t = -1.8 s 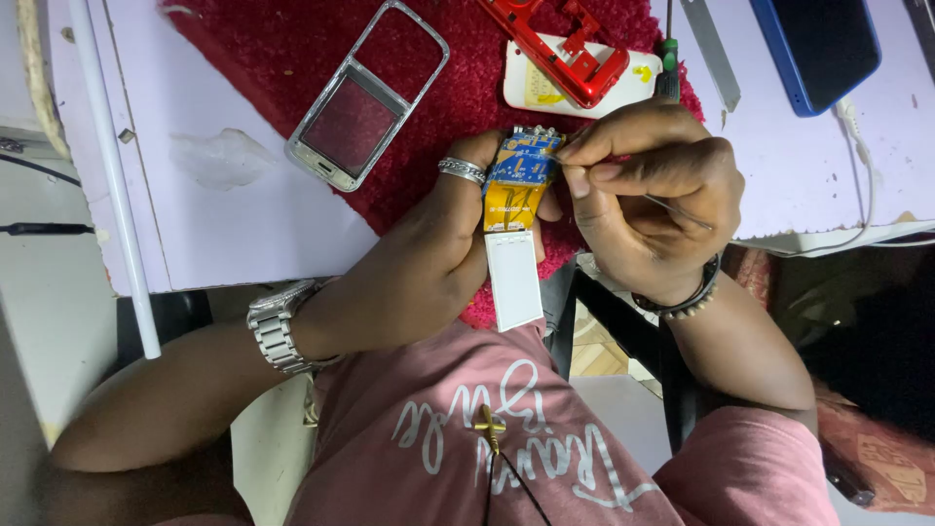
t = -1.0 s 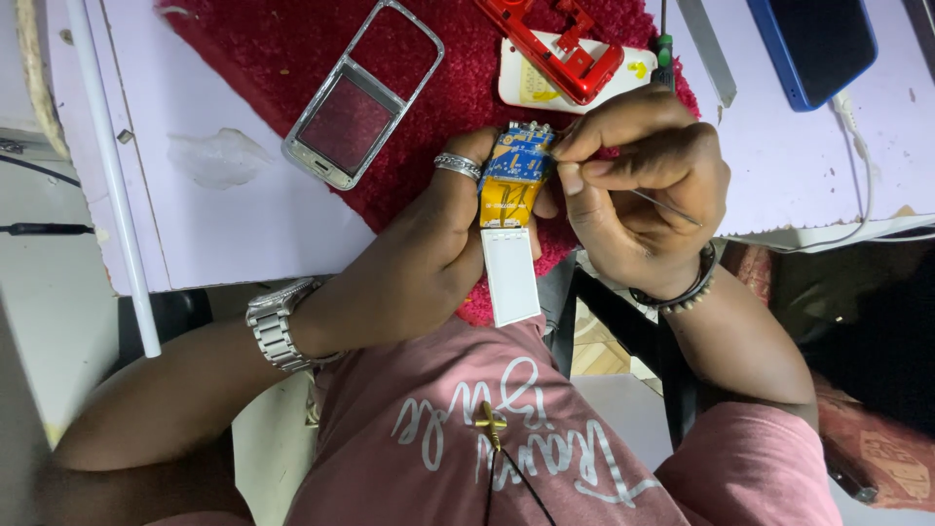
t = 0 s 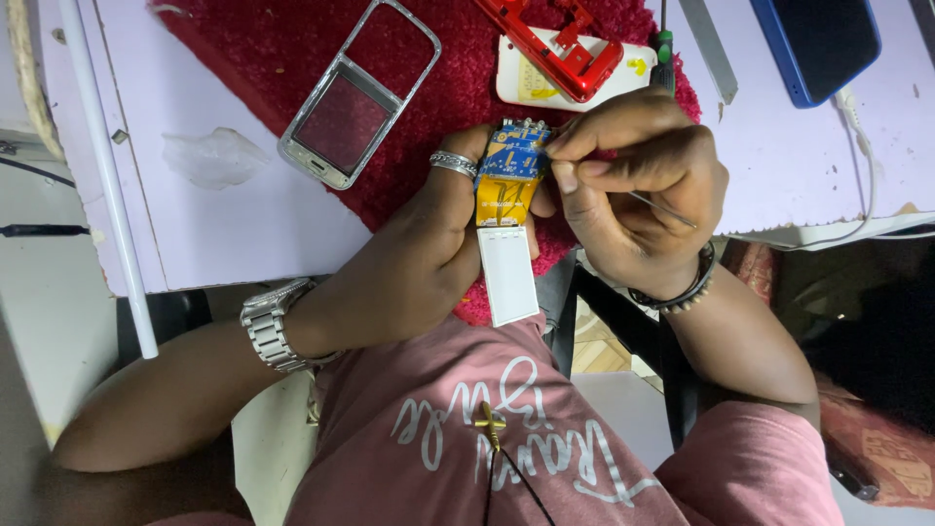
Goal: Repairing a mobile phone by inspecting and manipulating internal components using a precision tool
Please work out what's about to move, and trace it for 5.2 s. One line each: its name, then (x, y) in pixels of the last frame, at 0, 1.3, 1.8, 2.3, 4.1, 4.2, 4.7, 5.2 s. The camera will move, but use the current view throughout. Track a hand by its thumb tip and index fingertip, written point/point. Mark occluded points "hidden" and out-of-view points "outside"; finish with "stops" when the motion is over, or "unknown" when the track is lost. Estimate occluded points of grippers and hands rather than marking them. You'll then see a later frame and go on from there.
thin metal precision tool: (628, 191) (568, 188) (568, 188) (568, 188) (568, 188) (568, 188) (594, 145) (622, 100)
left hand: (488, 235)/(504, 137) (495, 227)/(520, 167) (508, 217)/(525, 158) (492, 208)/(520, 148) (494, 210)/(515, 138) (499, 209)/(519, 149) (504, 224)/(535, 157) (505, 209)/(513, 152)
right hand: (567, 166)/(589, 172) outside unknown

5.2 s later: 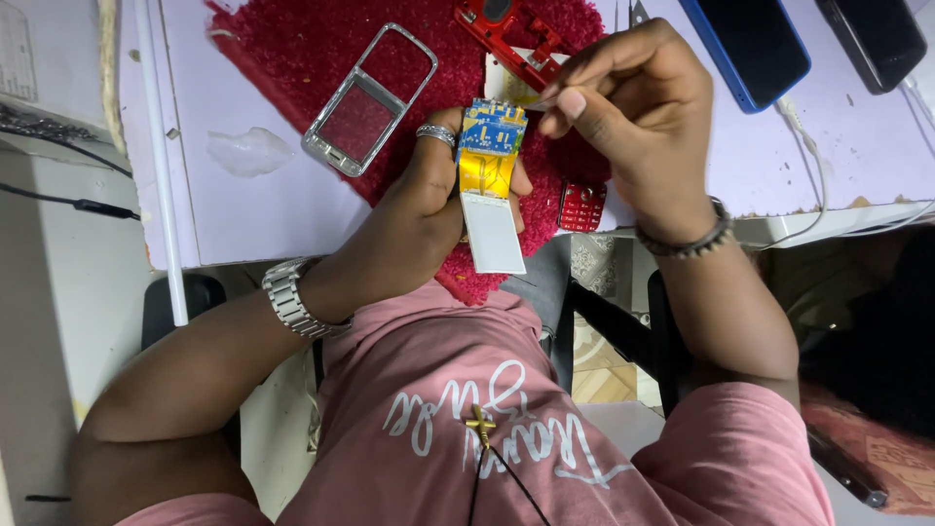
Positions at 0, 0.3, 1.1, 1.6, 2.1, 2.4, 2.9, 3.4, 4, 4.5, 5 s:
thin metal precision tool: (580, 89) (581, 97) (585, 92) (586, 91) (614, 130) (586, 102) (595, 82) (591, 87) (577, 93) (568, 100) (581, 90)
right hand: (561, 96)/(587, 80) (544, 103)/(583, 89) (559, 108)/(586, 91) (553, 157)/(582, 40) (589, 153)/(575, 116) (613, 106)/(586, 98) (575, 97)/(569, 86) (565, 106)/(561, 94) (554, 105)/(555, 98) (537, 119)/(538, 113) (557, 102)/(564, 102)

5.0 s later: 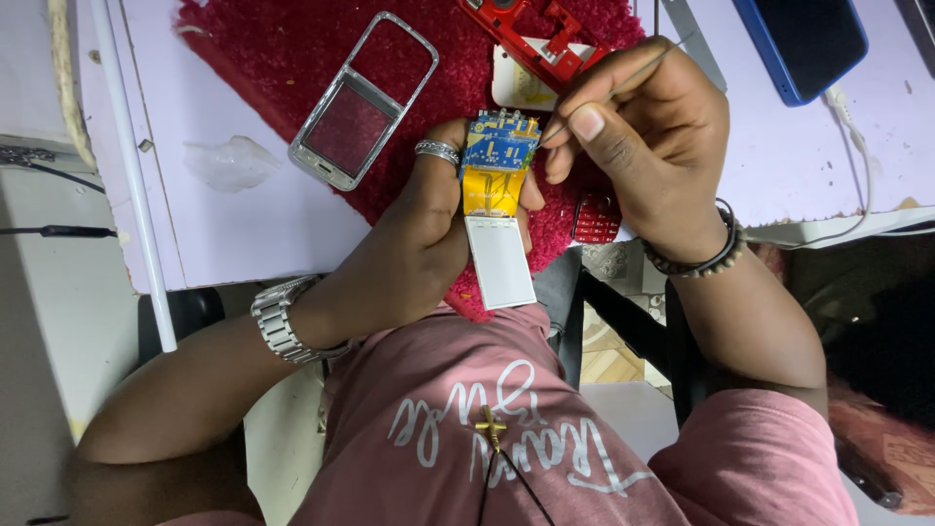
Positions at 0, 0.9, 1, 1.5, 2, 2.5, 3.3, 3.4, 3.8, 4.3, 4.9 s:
thin metal precision tool: (605, 96) (615, 179) (592, 200) (562, 212) (563, 212) (561, 211) (580, 165) (583, 159) (594, 133) (607, 102) (619, 103)
left hand: (490, 210)/(502, 137) (487, 214)/(502, 137) (484, 218)/(499, 128) (475, 229)/(482, 126) (494, 226)/(491, 127) (485, 228)/(487, 129) (483, 216)/(506, 146) (478, 223)/(504, 135) (486, 217)/(508, 147) (481, 222)/(493, 128) (483, 225)/(501, 138)
right hand: (576, 109)/(584, 107) (543, 156)/(547, 127) (535, 166)/(536, 141) (525, 171)/(536, 144) (525, 165)/(538, 141) (538, 151)/(547, 144) (633, 165)/(563, 125) (654, 135)/(604, 82) (637, 125)/(580, 136) (616, 89)/(584, 115) (621, 92)/(580, 130)

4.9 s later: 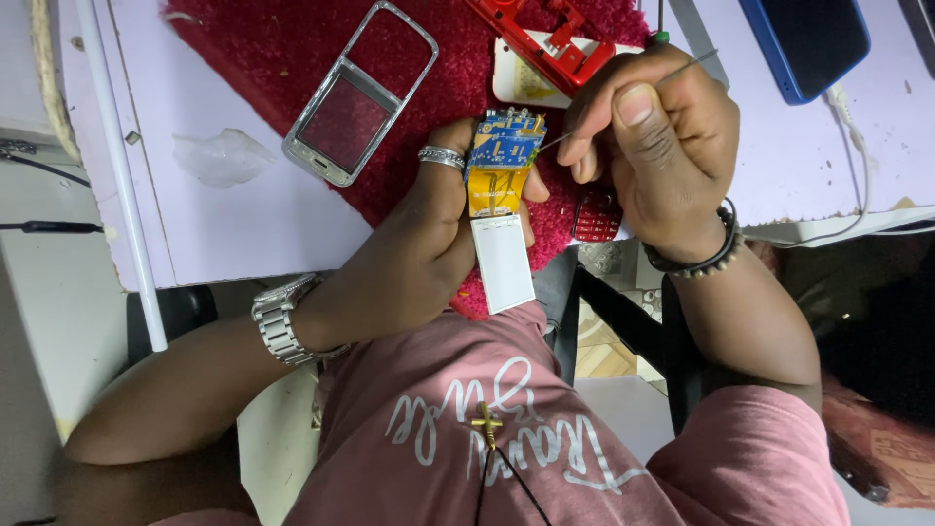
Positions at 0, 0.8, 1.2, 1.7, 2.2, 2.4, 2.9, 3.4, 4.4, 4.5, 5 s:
thin metal precision tool: (625, 99) (625, 101) (629, 102) (630, 120) (616, 136) (617, 126) (615, 114) (595, 90) hidden hidden hidden
left hand: (483, 223)/(502, 134) (482, 224)/(501, 132) (482, 227)/(502, 134) (483, 219)/(502, 133) (479, 220)/(492, 127) (474, 219)/(484, 123) (472, 231)/(498, 133) (491, 226)/(501, 132) (482, 218)/(492, 122) (473, 213)/(482, 145) (477, 223)/(484, 124)
right hand: (628, 89)/(584, 127) (627, 91)/(580, 122) (631, 92)/(580, 128) (632, 114)/(570, 140) (612, 130)/(569, 145) (607, 121)/(560, 151) (596, 112)/(550, 149) (586, 86)/(567, 126) (524, 147)/(534, 141) (522, 148)/(540, 145) (527, 157)/(546, 155)

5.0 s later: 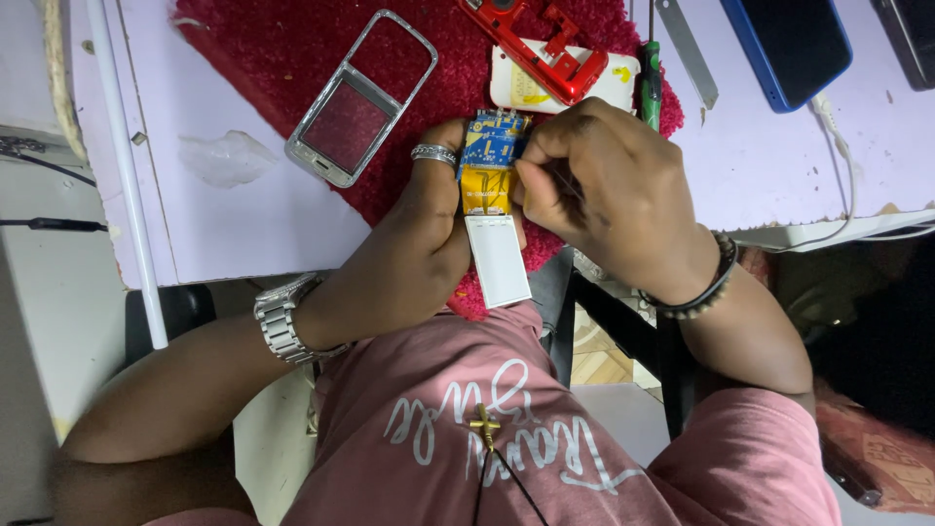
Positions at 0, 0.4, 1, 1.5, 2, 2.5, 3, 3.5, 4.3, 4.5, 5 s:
thin metal precision tool: hidden hidden (737, 138) (674, 73) (731, 60) (631, 129) (604, 134) (597, 142) (596, 155) (598, 158) (607, 164)
left hand: (473, 225)/(480, 128) (465, 219)/(499, 148) (472, 219)/(506, 158) (470, 222)/(510, 154) (472, 214)/(506, 156) (475, 213)/(506, 160) (480, 212)/(499, 148) (481, 217)/(484, 130) (469, 228)/(476, 128) (472, 228)/(483, 130) (475, 232)/(491, 137)
right hand: (522, 160)/(540, 158) (572, 121)/(587, 128) (652, 95)/(644, 92) (615, 82)/(616, 81) (634, 67)/(738, 48) (570, 134)/(601, 127) (544, 129)/(573, 124) (543, 141)/(558, 134) (547, 144)/(551, 140) (549, 148)/(545, 143) (553, 155)/(548, 150)

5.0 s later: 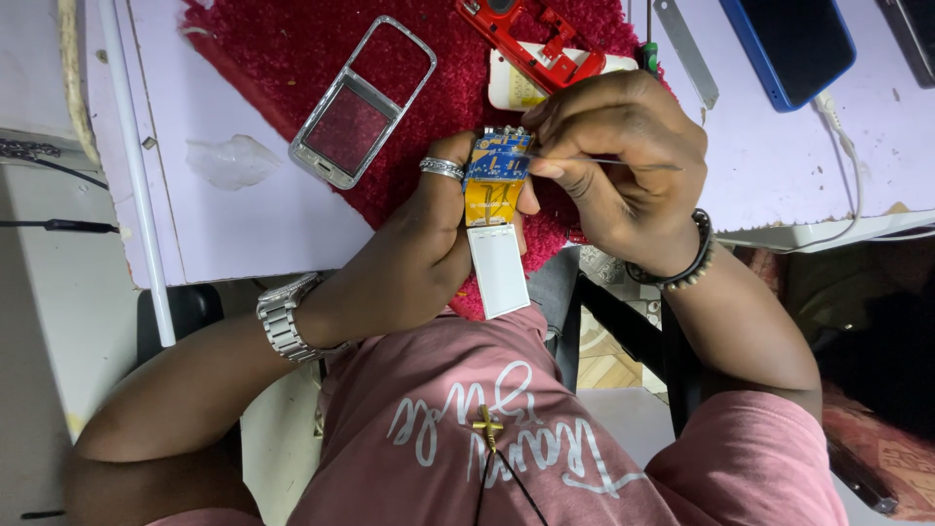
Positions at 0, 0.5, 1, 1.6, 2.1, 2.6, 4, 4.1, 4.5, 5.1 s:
thin metal precision tool: (602, 162) (590, 177) (593, 170) (591, 175) (589, 176) (591, 173) (591, 175) (590, 179) (588, 176) (580, 182)
right hand: (548, 154)/(545, 149) (532, 150)/(536, 148) (532, 151)/(543, 144) (531, 153)/(541, 147) (530, 148)/(539, 146) (529, 150)/(542, 142) (531, 151)/(541, 145) (533, 161)/(539, 148) (533, 158)/(537, 146) (526, 155)/(532, 146)

